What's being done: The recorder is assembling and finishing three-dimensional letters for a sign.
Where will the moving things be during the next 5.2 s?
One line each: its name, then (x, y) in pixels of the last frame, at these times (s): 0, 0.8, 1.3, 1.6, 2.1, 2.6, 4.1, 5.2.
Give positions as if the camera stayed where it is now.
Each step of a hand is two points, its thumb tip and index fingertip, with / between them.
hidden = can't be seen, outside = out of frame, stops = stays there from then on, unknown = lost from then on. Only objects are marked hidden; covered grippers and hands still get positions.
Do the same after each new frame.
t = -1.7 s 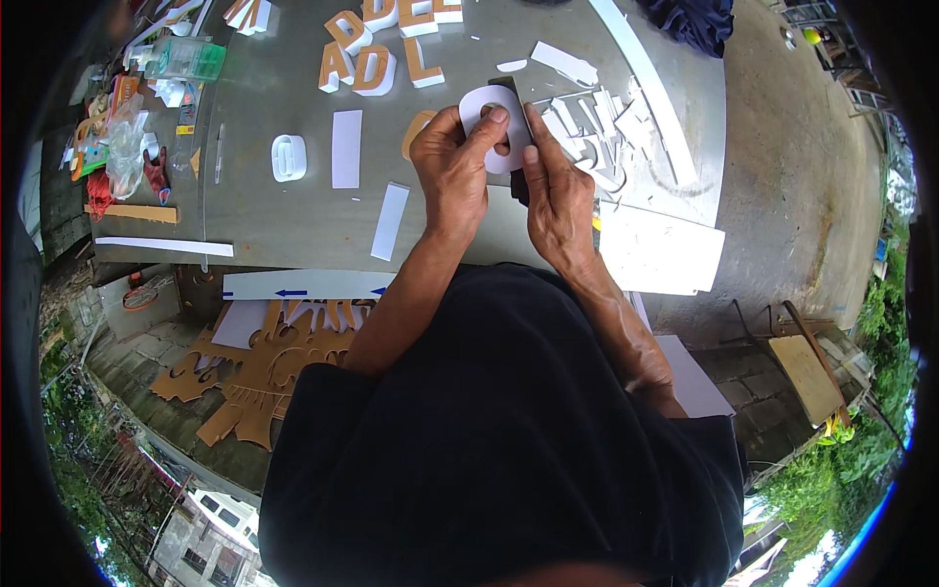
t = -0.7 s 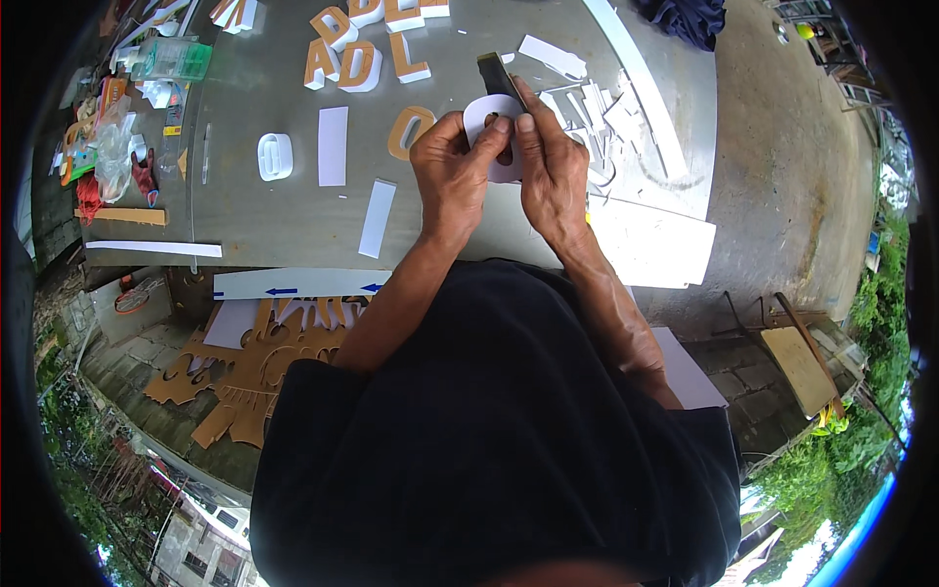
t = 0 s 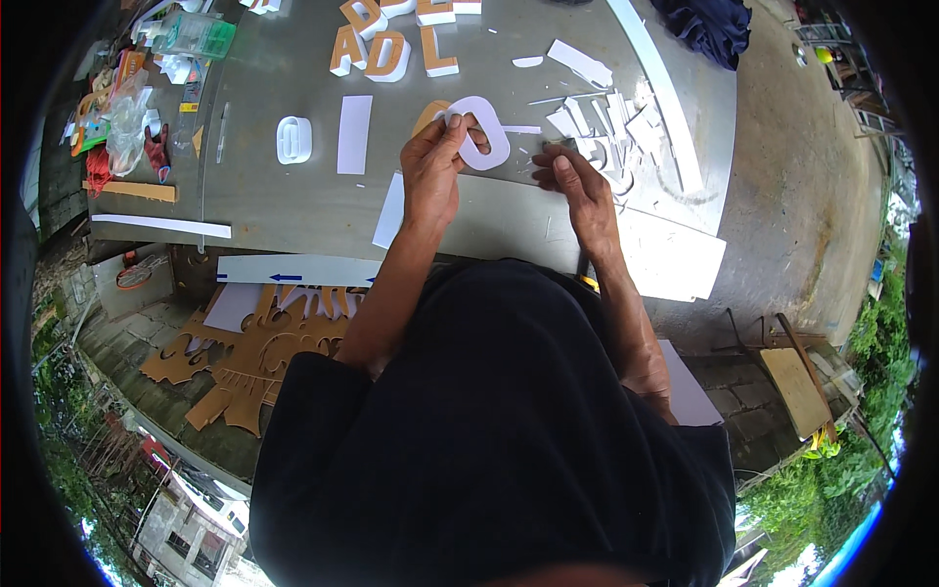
flat white letter O cutout: (477, 132) (511, 164) (543, 136) (552, 133) (486, 180) (495, 175) (502, 185) (514, 183)
3D letter O with brown face and white sides: (433, 120) (433, 120) (448, 134) (460, 155) (477, 194) (486, 191) (487, 199) (495, 196)
dark sanding block: (556, 153) (551, 177) stops
left hand: (455, 114)/(476, 118) (467, 151)/(415, 95) (472, 142)/(430, 107) (444, 141)/(464, 120) (447, 149)/(506, 154) (456, 151)/(504, 148) (466, 167)/(516, 163) (506, 190)/(509, 139)
right hand: (553, 165)/(555, 149) (532, 176)/(538, 170) (555, 158)/(539, 163) (560, 162)/(551, 155) (538, 182)/(498, 157) (492, 229)/(525, 144) (499, 229)/(526, 146) (504, 228)/(537, 143)

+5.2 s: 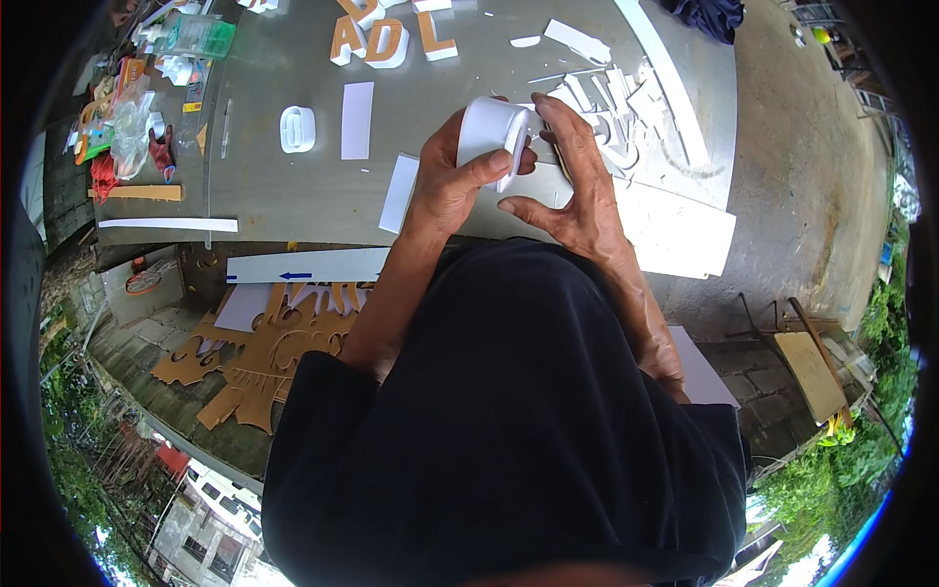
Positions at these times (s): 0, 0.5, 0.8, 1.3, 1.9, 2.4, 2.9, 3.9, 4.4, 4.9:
flat white letter O cutout: (515, 151) hidden hidden hidden (498, 170) (498, 154) (428, 166) (491, 139) (476, 139) (447, 155)
3D letter O with brown face and white sides: (491, 141) (527, 152) (539, 148) (521, 175) (520, 173) (565, 168) (556, 176) (547, 169) (538, 192) (528, 193)
left hand: (507, 156)/(508, 110) (540, 168)/(507, 90) (552, 188)/(511, 89) (484, 151)/(519, 152) (492, 170)/(507, 162) (471, 161)/(486, 145) (442, 176)/(460, 162) (462, 151)/(469, 141) (452, 150)/(460, 139) (435, 152)/(443, 125)
right hand: (508, 197)/(535, 106) (545, 157)/(541, 133) (571, 141)/(555, 136) (554, 156)/(537, 149) (540, 159)/(534, 136) (587, 163)/(569, 133) (577, 166)/(559, 140) (567, 161)/(558, 129) (547, 184)/(550, 157) (537, 194)/(537, 166)

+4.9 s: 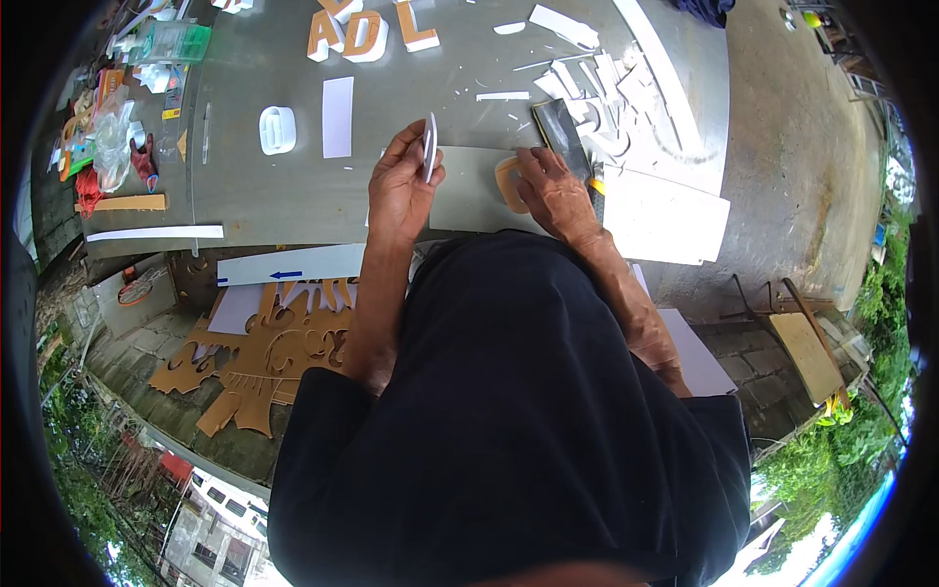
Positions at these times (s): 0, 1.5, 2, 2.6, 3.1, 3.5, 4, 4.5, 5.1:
flat white letter O cutout: (430, 148) (470, 169) (474, 172) (467, 174) (455, 171) (449, 152) (426, 155) (440, 143) hidden
3D letter O with brown face and white sides: (515, 183) (519, 192) (519, 192) (519, 192) (519, 192) (519, 192) (511, 183) (478, 148) (475, 146)
left hand: (417, 146)/(424, 117) (423, 123)/(508, 136) (427, 123)/(517, 152) (420, 125)/(510, 157) (408, 124)/(495, 159) (403, 114)/(473, 137) (414, 127)/(434, 130) (396, 116)/(451, 104) (407, 109)/(478, 97)
right hand: (524, 183)/(523, 154) (494, 171)/(493, 168) (497, 173)/(495, 179) (498, 185)/(491, 182) (494, 194)/(488, 183) (500, 179)/(515, 153) (522, 216)/(502, 148) (492, 189)/(491, 97) (485, 192)/(489, 95)

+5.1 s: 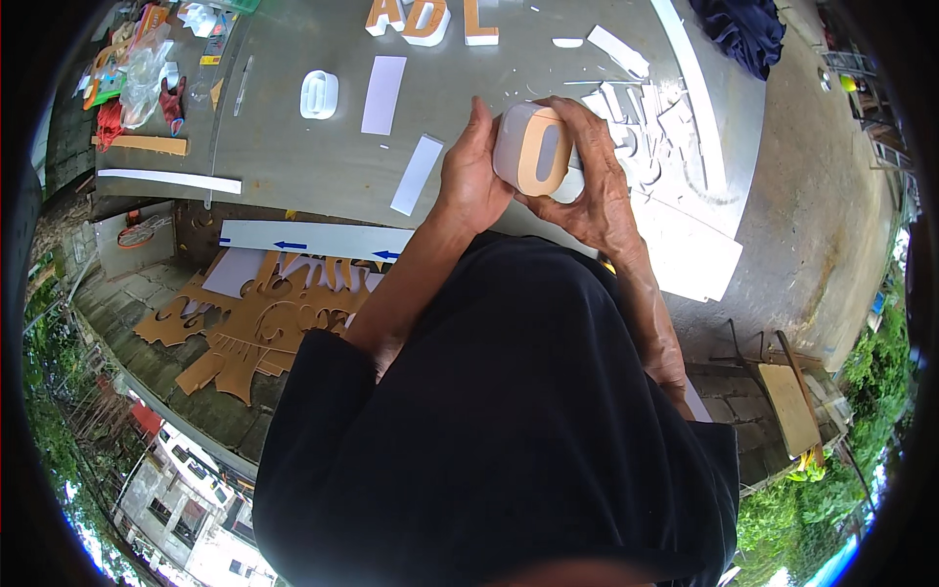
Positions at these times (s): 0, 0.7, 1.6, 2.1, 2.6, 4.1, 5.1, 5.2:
3D letter O with brown face and white sides: (534, 150) (545, 156) (554, 158) (554, 159) (536, 152) (542, 157) (548, 150) (548, 149)
left hand: (467, 100)/(536, 104) (473, 103)/(554, 109) (492, 111)/(560, 123) (512, 116)/(563, 123) (526, 146)/(558, 133) (506, 136)/(560, 138) (571, 180)/(531, 97) (560, 169)/(532, 98)
right hand: (526, 196)/(554, 104) (534, 202)/(566, 108) (531, 203)/(569, 113) (538, 197)/(570, 114) (570, 170)/(575, 110) (568, 166)/(536, 116) (545, 209)/(556, 115) (544, 209)/(556, 113)

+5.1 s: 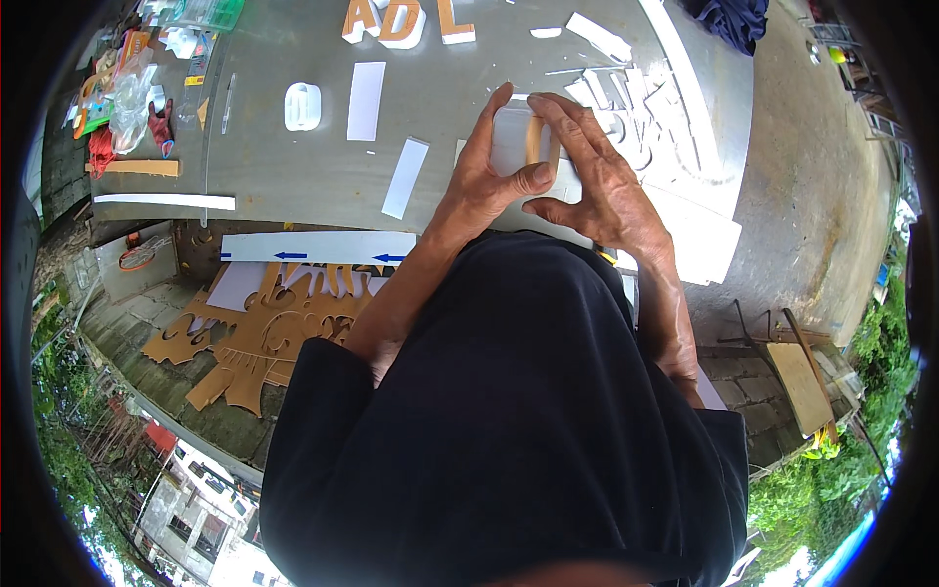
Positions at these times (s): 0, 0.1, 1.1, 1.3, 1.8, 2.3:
3D letter O with brown face and white sides: (525, 144) (526, 144) (545, 139) (546, 140) (549, 137) (573, 124)
left hand: (553, 172)/(510, 92) (542, 162)/(510, 92) (446, 102)/(524, 98) (464, 101)/(532, 104) (477, 105)/(530, 105) (464, 102)/(527, 104)
right hand: (532, 203)/(534, 107) (530, 203)/(533, 106) (539, 176)/(556, 106) (541, 185)/(544, 114) (542, 180)/(566, 93) (570, 170)/(601, 89)

